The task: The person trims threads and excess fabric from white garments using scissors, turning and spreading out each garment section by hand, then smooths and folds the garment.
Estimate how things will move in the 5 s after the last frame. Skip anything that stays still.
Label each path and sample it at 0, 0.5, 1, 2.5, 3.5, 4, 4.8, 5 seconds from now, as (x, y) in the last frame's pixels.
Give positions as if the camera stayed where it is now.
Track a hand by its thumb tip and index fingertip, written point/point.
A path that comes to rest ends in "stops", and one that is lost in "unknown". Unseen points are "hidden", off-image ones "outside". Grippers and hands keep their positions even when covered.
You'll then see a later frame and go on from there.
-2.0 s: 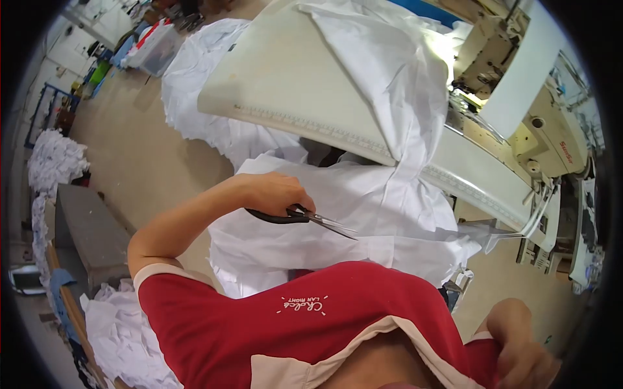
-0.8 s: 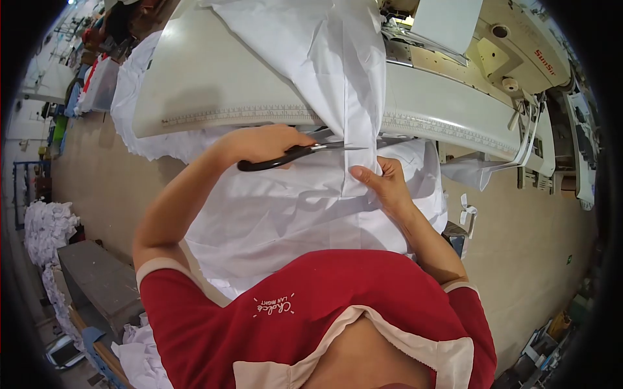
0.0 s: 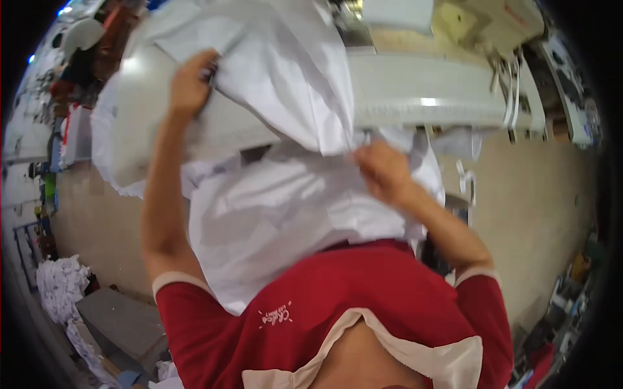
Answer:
black-handled scissors: (213, 68) (144, 171) (259, 252) (184, 125) (237, 255) (295, 154) (195, 127) (196, 232)
white shirt panel: (287, 68) (216, 148) (323, 216) (296, 205) hidden hidden hidden hidden
white shirt panel: hidden hidden (291, 76) (252, 77) (317, 212) (307, 218) (298, 204) (298, 204)
white shirt panel: hidden hidden hidden hidden (252, 61) (252, 61) (234, 64) (231, 130)
left hand: (201, 75)/(213, 52) (150, 184)/(146, 163) (251, 257)/(261, 245) (178, 132)/(176, 116) (231, 265)/(239, 248) (276, 174)/(303, 150) (190, 135)/(189, 119) (195, 238)/(191, 222)
right hand: (363, 164)/(353, 156) (336, 80)/(331, 74) (411, 235)/(407, 232) (348, 89)/(325, 73) (395, 189)/(389, 171) (330, 166)/(325, 165) (348, 101)/(329, 84) (318, 92)/(300, 88)

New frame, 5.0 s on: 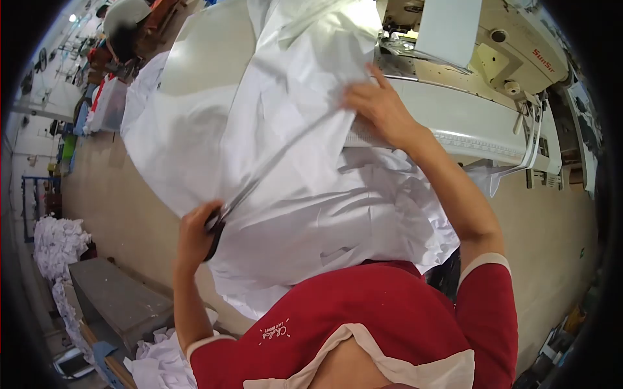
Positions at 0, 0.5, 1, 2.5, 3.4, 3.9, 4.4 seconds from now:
black-handled scissors: (222, 215) (277, 270) (308, 161) (207, 289) (329, 170) (329, 181) (237, 107)
white shirt panel: (277, 126) (340, 217) (331, 222) hidden hidden hidden hidden
white shirt panel: hidden (346, 89) (346, 89) (293, 199) (340, 227) (337, 224) (327, 206)
white shirt panel: hidden hidden hidden (322, 82) (322, 82) (322, 82) (300, 77)
left hand: (219, 221)/(219, 204) (269, 278)/(281, 263) (291, 177)/(312, 159) (208, 293)/(211, 270) (318, 174)/(339, 160) (315, 187)/(326, 176) (230, 113)/(232, 94)
right hand: (363, 108)/(348, 101) (420, 253)/(402, 234) (363, 176)/(362, 179) (431, 214)/(405, 200) (365, 179)/(363, 175) (370, 190)/(379, 184) (402, 144)/(391, 123)

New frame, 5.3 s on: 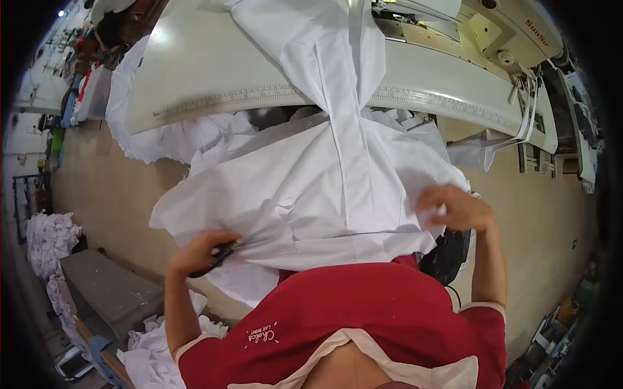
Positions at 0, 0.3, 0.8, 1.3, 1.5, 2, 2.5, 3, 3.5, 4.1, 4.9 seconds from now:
black-handled scissors: (226, 250) (264, 144) (315, 134) (261, 31) (237, 48) (197, 236) (232, 187) (315, 128) (255, 35) (156, 238) (273, 132)
white shirt panel: (321, 190) (323, 193) (323, 190) (312, 169) (312, 169) hidden hidden hidden hidden hidden hidden
white shirt panel: (321, 44) (321, 44) (321, 44) (319, 35) (303, 25) (301, 179) (325, 195) (325, 193) (314, 174) hidden hidden
white shirt panel: hidden hidden hidden hidden hidden (318, 33) (318, 33) (318, 33) (314, 30) (277, 150) (312, 194)
left hand: (223, 255)/(238, 237) (257, 148)/(272, 127) (300, 139)/(309, 136) (256, 38)/(263, 20) (236, 52)/(239, 35) (193, 242)/(200, 220) (228, 190)/(242, 168) (301, 131)/(317, 126) (248, 38)/(257, 18) (158, 245)/(160, 214) (261, 141)/(286, 120)
right hand: (431, 224)/(418, 214) (340, 138)/(336, 138) (351, 146)/(347, 145) (378, 143)/(374, 129) (397, 77)/(380, 53) (434, 217)/(408, 204) (382, 141)/(379, 126) (344, 151)/(343, 150) (373, 149)/(373, 135) (460, 165)/(452, 159) (340, 131)/(337, 130)

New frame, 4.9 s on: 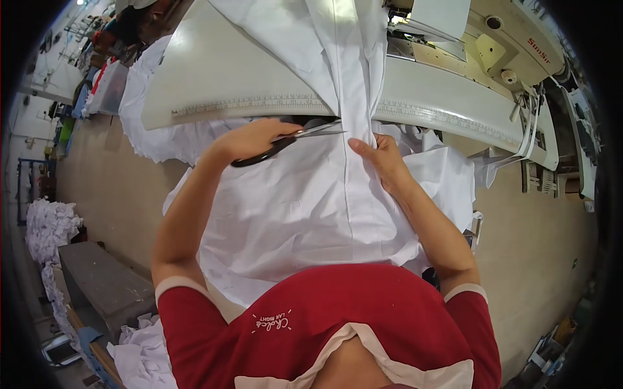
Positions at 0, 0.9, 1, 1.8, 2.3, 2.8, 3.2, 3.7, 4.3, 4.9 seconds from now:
black-handled scissors: (287, 139) (271, 54) (260, 73) (252, 247) (260, 134) (314, 134) (312, 148) (266, 209) (253, 174) (187, 139)
white shirt panel: (321, 199) (326, 176) (326, 176) hidden hidden hidden hidden hidden hidden hidden
white shirt panel: (326, 44) (317, 43) (306, 44) (327, 192) (310, 196) (326, 203) (341, 201) (343, 192) stops
white shirt panel: hidden hidden hidden (305, 46) (305, 46) (305, 46) (305, 46) (305, 46) (305, 46) (286, 61)
left hand: (275, 147)/(300, 129) (264, 62)/(271, 46) (250, 76)/(256, 60) (242, 252)/(262, 239) (241, 153)/(266, 130) (293, 141)/(321, 130) (302, 154)/(310, 150) (275, 215)/(271, 191) (257, 173)/(254, 154) (183, 143)/(185, 125)
right hand: (350, 142)/(347, 141) (391, 145)/(385, 127) (403, 119)/(393, 97) (429, 262)/(429, 261) (321, 140)/(318, 143) (347, 159)/(341, 162) (343, 170)/(347, 168) (408, 156)/(422, 135) (428, 175)/(426, 164) (380, 73)/(379, 66)

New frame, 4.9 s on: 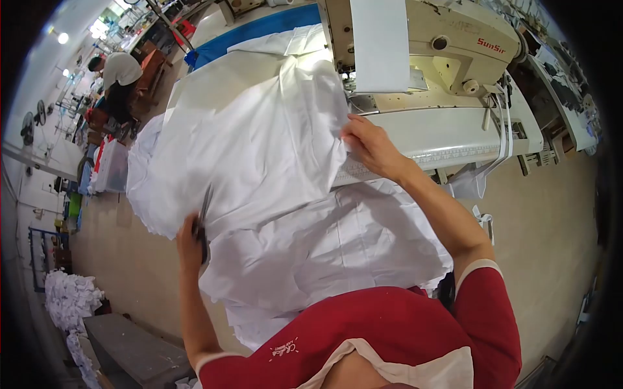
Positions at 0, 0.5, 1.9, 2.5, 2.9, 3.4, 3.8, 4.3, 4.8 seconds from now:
black-handled scissors: (201, 226) (264, 321) (262, 112) (254, 231) (262, 243) (305, 241) (322, 225) (313, 243) (221, 208)
white shirt panel: (268, 146) (344, 246) (326, 267) stops
white shirt panel: (287, 41) (287, 41) (292, 103) (278, 170) (279, 175) (284, 180) (293, 175) (290, 175) (273, 167)
small white fabric scrap: hidden hidden hidden hidden hidden (350, 216) (359, 220) (416, 158) (462, 100)
left hand: (197, 229)/(196, 214) (263, 326)/(267, 310) (260, 115)/(264, 102) (247, 237)/(250, 218) (260, 248)/(261, 227) (302, 248)/(307, 237) (317, 231)/(315, 229) (300, 247)/(306, 233) (219, 212)/(215, 197)
right hand: (346, 142)/(344, 135) (419, 274)/(407, 265) (363, 211)/(361, 197) (357, 206)/(360, 204) (339, 197)/(339, 201) (344, 207)/(342, 217) (351, 207)/(350, 218) (408, 190)/(407, 183) (340, 139)/(336, 135)

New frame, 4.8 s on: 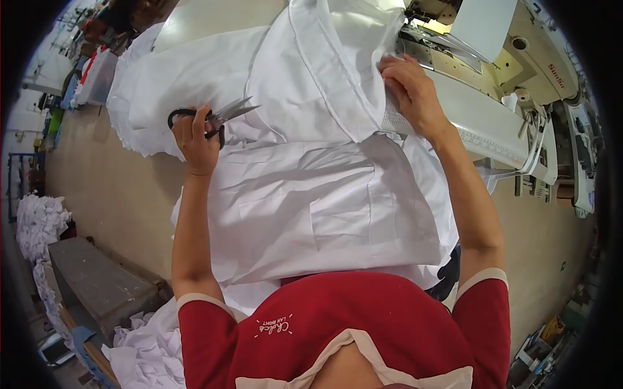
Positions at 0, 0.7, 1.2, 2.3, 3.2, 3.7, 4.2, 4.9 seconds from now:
black-handled scissors: (212, 122) (225, 130) (164, 131) (250, 155) (252, 233) (339, 161) (357, 159) (351, 169)
white shirt panel: (297, 83) (261, 78) (255, 69) (357, 142) (347, 216) (350, 218) (354, 215) (345, 219)
left hand: (208, 126)/(209, 105) (239, 133)/(217, 123) (170, 131)/(155, 124) (236, 143)/(232, 140) (257, 247)/(263, 222) (318, 167)/(345, 150) (339, 158)/(361, 150) (333, 173)/(341, 166)
right hand: (390, 78)/(387, 71) (340, 75)/(336, 70) (299, 102)/(295, 97) (480, 220)/(484, 195) (444, 237)/(438, 212) (393, 169)/(389, 170) (391, 174)/(388, 170) (378, 186)/(380, 186)

